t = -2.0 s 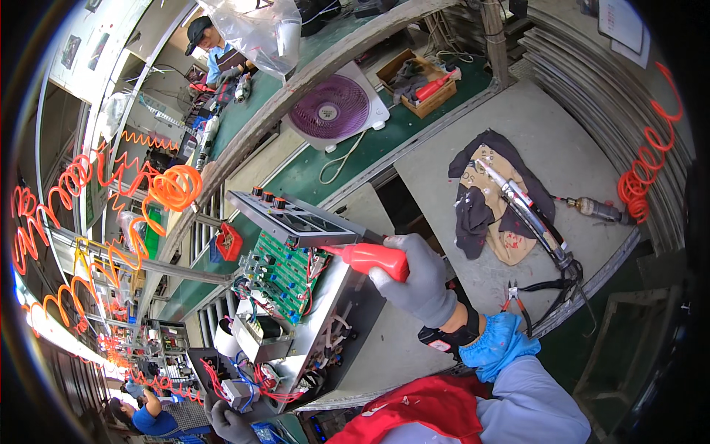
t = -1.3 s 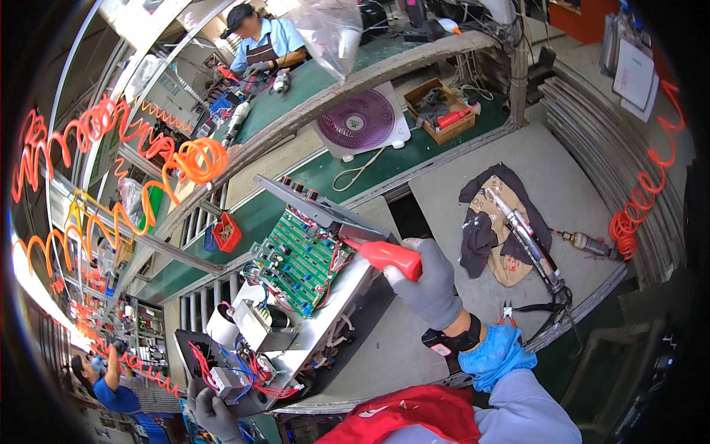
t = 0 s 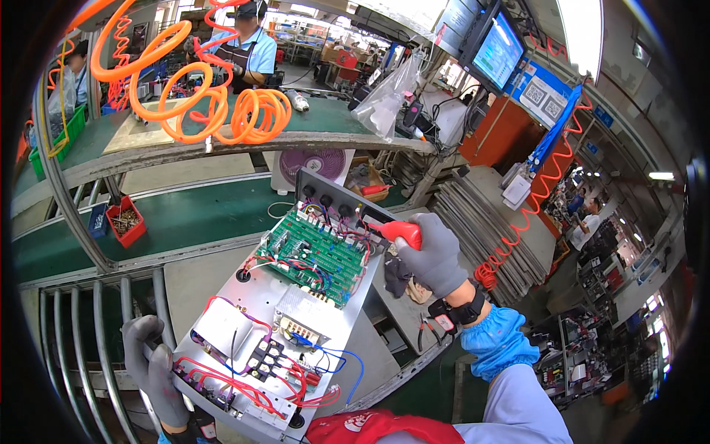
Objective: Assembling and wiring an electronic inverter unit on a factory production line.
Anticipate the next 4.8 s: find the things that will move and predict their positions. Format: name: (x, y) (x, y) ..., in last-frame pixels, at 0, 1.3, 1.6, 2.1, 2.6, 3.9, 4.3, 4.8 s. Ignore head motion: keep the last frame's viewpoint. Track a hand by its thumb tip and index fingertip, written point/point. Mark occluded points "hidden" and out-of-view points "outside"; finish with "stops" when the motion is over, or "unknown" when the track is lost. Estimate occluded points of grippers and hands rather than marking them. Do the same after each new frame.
red squeeze glue bottle: (399, 232) (408, 252) (415, 255) (384, 230) (369, 233) (362, 222) stops
open inverter unit with green circuit board: (288, 311) (293, 307) (289, 308) (286, 315) (277, 305) (265, 303) (257, 305) (259, 307)
left hand: (164, 357)/(155, 327) (154, 357)/(146, 327) (148, 357)/(140, 326) (154, 360)/(141, 327) (155, 357)/(146, 326) (157, 362)/(143, 328) stops
right hand: (401, 241)/(411, 221) (409, 264)/(422, 248) (417, 267)/(428, 250) (385, 238)/(387, 214) (373, 240)/(374, 221) (367, 228)/(365, 212) stops

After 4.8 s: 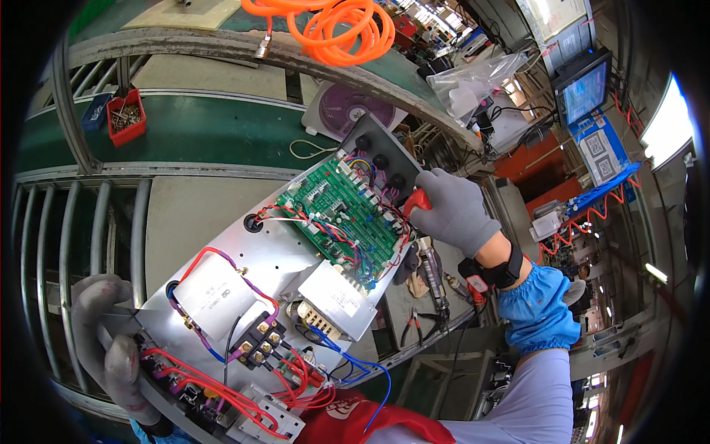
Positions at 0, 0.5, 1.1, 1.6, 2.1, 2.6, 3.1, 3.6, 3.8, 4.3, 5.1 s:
red squeeze glue bottle: (417, 201) (432, 222) (426, 214) (422, 215) (418, 215) (436, 232) (433, 234) (420, 224) (421, 222) (419, 209) (416, 211)
open inverter unit with green circuit board: (280, 284) (290, 290) (288, 291) (288, 290) (284, 292) (290, 296) (289, 298) (282, 295) stops
right hand: (419, 209)/(425, 190) (436, 235)/(443, 210) (425, 223)/(434, 203) (427, 227)/(432, 202) (424, 225)/(428, 203) (442, 244)/(451, 218) (436, 245)/(443, 219) (422, 234)/(428, 212) (422, 234)/(429, 212) (423, 214)/(427, 194) (422, 224)/(427, 198)

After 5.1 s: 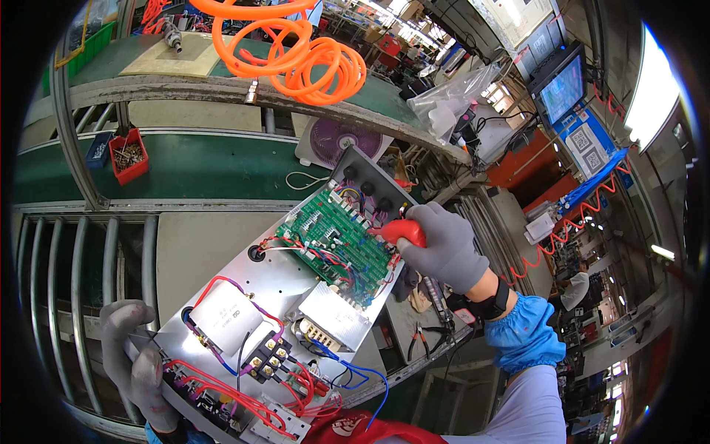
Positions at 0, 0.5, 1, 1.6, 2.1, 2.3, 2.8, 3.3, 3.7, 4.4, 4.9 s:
red squeeze glue bottle: (402, 231) (389, 228) (386, 232) (391, 230) (381, 228) (381, 229) (373, 219) (367, 214) (369, 216) (358, 210) (356, 209)
open inverter unit with green circuit board: (284, 311) (281, 309) (279, 310) (278, 310) (275, 312) (273, 311) (270, 311) stops
right hand: (408, 242)/(412, 219) (396, 237)/(401, 222) (393, 243)/(396, 224) (398, 239)/(404, 224) (388, 238)/(395, 226) (389, 238)/(395, 226) (381, 228)/(385, 214) (374, 223)/(381, 209) (375, 224)/(382, 212) (365, 219)/(374, 208) (364, 219)/(370, 205)

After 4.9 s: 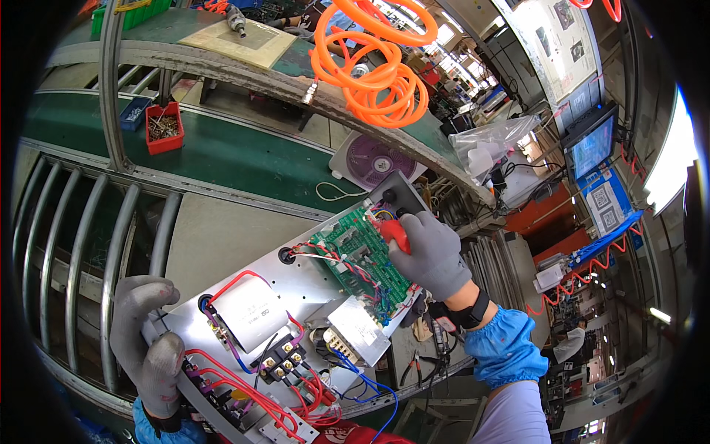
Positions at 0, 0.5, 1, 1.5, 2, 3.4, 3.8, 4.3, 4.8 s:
red squeeze glue bottle: (393, 232) (393, 230) (393, 231) (468, 285) (439, 333) (424, 314) (425, 309) (416, 309) (428, 315)
open inverter unit with green circuit board: (303, 315) (304, 315) (305, 318) (319, 323) (290, 301) (230, 297) (226, 297) (228, 299) (237, 294)
left hand: (174, 350)/(165, 295) (175, 350)/(165, 296) (175, 351)/(164, 295) (147, 329)/(143, 270) (125, 280)/(122, 240) (98, 315)/(76, 257) (92, 323)/(71, 266) (93, 299)/(78, 243) (103, 307)/(90, 254)
right hand: (398, 243)/(407, 230) (397, 241)/(406, 227) (398, 239)/(407, 226) (486, 297)/(488, 283) (455, 340)/(449, 329) (423, 323)/(428, 305) (423, 320)/(429, 301) (412, 325)/(424, 300) (424, 327)/(436, 305)

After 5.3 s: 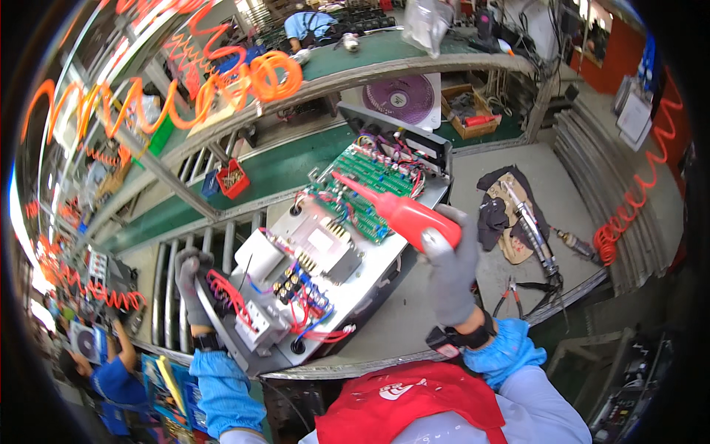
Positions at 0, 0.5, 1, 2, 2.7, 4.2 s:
red squeeze glue bottle: (413, 220) (349, 192) (276, 261) (281, 257) (264, 268) (257, 238)
open inverter unit with green circuit board: (322, 250) (354, 251) stops
left hand: (193, 262)/(195, 252) (235, 347)/(237, 345) (261, 380)/(259, 371) (271, 388)/(270, 375) (269, 387)/(272, 374) (257, 389)/(264, 354)
right hand: (428, 233)/(437, 213) (364, 196)/(375, 177) (290, 275)/(270, 249) (303, 277)/(278, 253) (286, 285)/(263, 262) (267, 243)/(256, 222)

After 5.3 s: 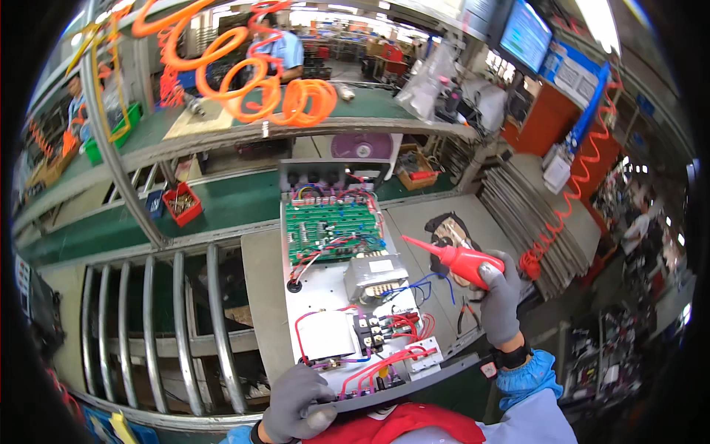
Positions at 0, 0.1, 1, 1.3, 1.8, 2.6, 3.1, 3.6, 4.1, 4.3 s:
red squeeze glue bottle: (464, 262) (471, 263) (471, 286) (471, 286) (471, 286) (471, 286) (471, 286) hidden hidden hidden
open inverter unit with green circuit board: (342, 289) (339, 282) (312, 286) stops
caulking gun with sealant cartridge: hidden hidden (475, 271) (474, 272) (470, 268) (504, 238) (504, 244) (480, 231) (463, 224) (462, 221)
right hand: (489, 267)/(485, 257) (494, 267)/(490, 259) (475, 313)/(483, 314) (477, 311)/(479, 316) (480, 306)/(479, 306) (516, 257)/(505, 263) (522, 301)/(517, 274) (496, 291)/(474, 260) (479, 282)/(463, 255) (478, 280)/(465, 254)

